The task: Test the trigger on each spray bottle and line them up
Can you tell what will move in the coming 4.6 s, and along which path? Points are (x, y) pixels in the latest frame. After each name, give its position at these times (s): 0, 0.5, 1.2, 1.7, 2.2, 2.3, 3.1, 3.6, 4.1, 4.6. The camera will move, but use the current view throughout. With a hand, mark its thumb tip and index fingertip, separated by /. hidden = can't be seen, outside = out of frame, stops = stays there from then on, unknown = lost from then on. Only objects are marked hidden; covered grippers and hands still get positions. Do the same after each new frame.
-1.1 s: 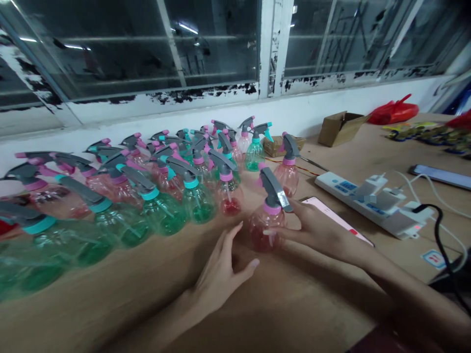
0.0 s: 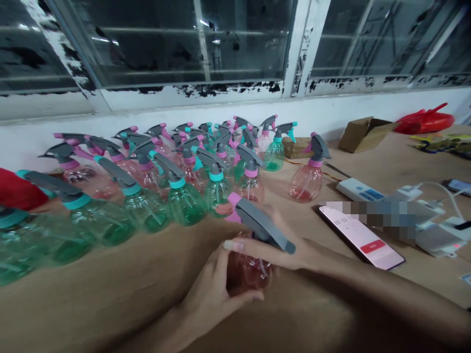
pink spray bottle with grey trigger head: (254, 253) (251, 252) (257, 236) (256, 238) (256, 237) (257, 239) (254, 244) stops
left hand: (260, 292)/(243, 240) (258, 294)/(240, 239) (247, 287)/(242, 248) stops
right hand: (227, 253)/(223, 219) (229, 242)/(226, 227) (239, 220)/(228, 213) (241, 219)/(236, 215) (241, 220)/(244, 223) (243, 220)/(252, 227) (239, 228)/(235, 218) (240, 230)/(234, 215) (239, 229)/(232, 219) (240, 230)/(240, 225)

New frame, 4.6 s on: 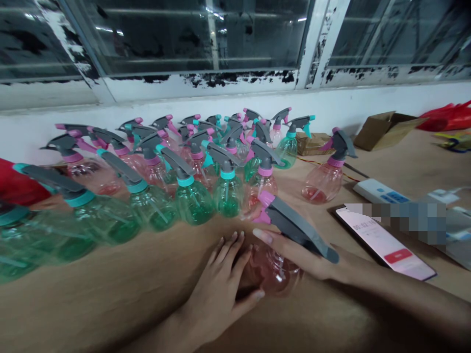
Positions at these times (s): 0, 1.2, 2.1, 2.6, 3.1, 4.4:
pink spray bottle with grey trigger head: (277, 253) (279, 240) stops
right hand: (258, 236)/(258, 231) (264, 217)/(264, 225) (266, 219)/(262, 217) (265, 219)/(262, 216) (266, 218)/(269, 216) (264, 223)/(272, 226)

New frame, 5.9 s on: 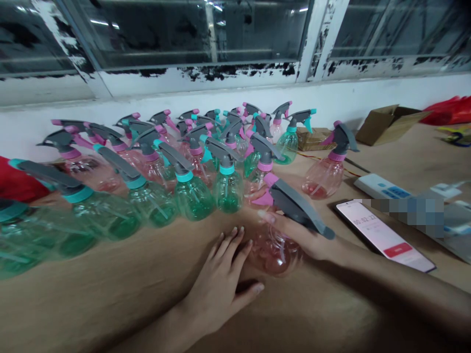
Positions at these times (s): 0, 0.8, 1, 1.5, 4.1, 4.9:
pink spray bottle with grey trigger head: hidden (278, 234) (278, 233) (280, 245) (282, 227) (282, 229)

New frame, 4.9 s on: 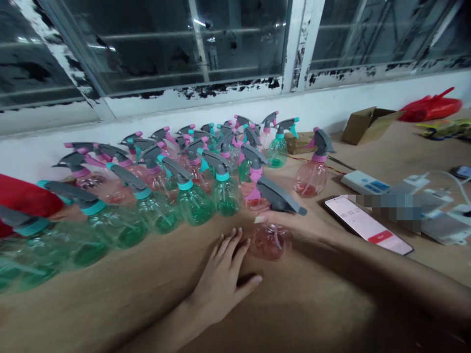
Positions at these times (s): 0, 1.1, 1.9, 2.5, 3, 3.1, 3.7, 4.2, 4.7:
pink spray bottle with grey trigger head: (272, 224) (299, 204) (289, 176) (283, 171) stops
pink spray bottle with grey trigger head: (314, 169) (314, 169) (314, 169) (314, 169) (314, 169) (314, 169) (312, 165) (314, 165) (349, 187)
left hand: (259, 277)/(251, 242) (257, 276)/(249, 243) (272, 257)/(271, 234) (281, 253)/(281, 231) (280, 252)/(281, 230) (281, 251)/(281, 229) (281, 251)/(281, 229) (280, 251)/(281, 230) (279, 250)/(284, 225)
right hand: (255, 218)/(254, 213) (298, 222)/(301, 196) (295, 182)/(295, 164) (287, 175)/(289, 163) (312, 175)/(310, 164) (330, 167)/(326, 167) (308, 164)/(312, 160) (315, 162)/(312, 158) (354, 192)/(344, 176)

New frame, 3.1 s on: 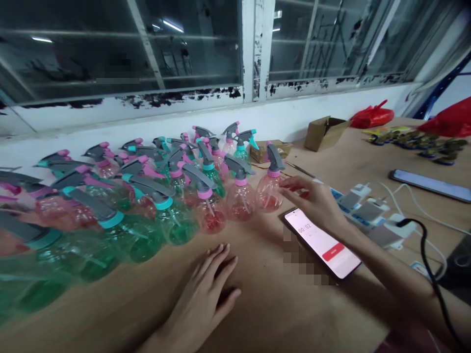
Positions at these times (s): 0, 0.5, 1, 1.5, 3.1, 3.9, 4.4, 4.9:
pink spray bottle with grey trigger head: (272, 182) (270, 182) (273, 182) (298, 212) (193, 310) (208, 281) (205, 281) (209, 279)
left hand: (237, 290)/(239, 261) (237, 290)/(239, 261) (237, 289)/(238, 262) (231, 293)/(235, 262) outside/(206, 277) (191, 337)/(189, 277) stops
right hand: (281, 189)/(279, 187) (265, 183)/(271, 176) (271, 181)/(270, 176) (299, 223)/(292, 202) outside/(114, 320) (184, 273)/(179, 258) (183, 272)/(172, 268) (187, 276)/(181, 271)

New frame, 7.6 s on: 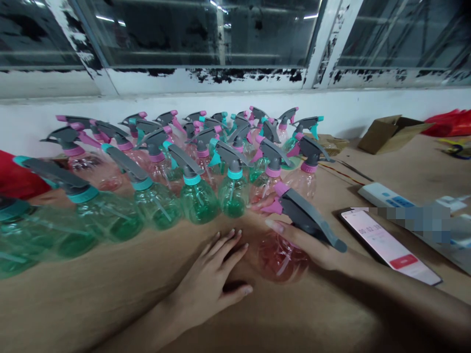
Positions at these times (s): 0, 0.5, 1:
right hand: (269, 223)/(253, 218) (270, 224)/(260, 216) (272, 225)/(258, 206)

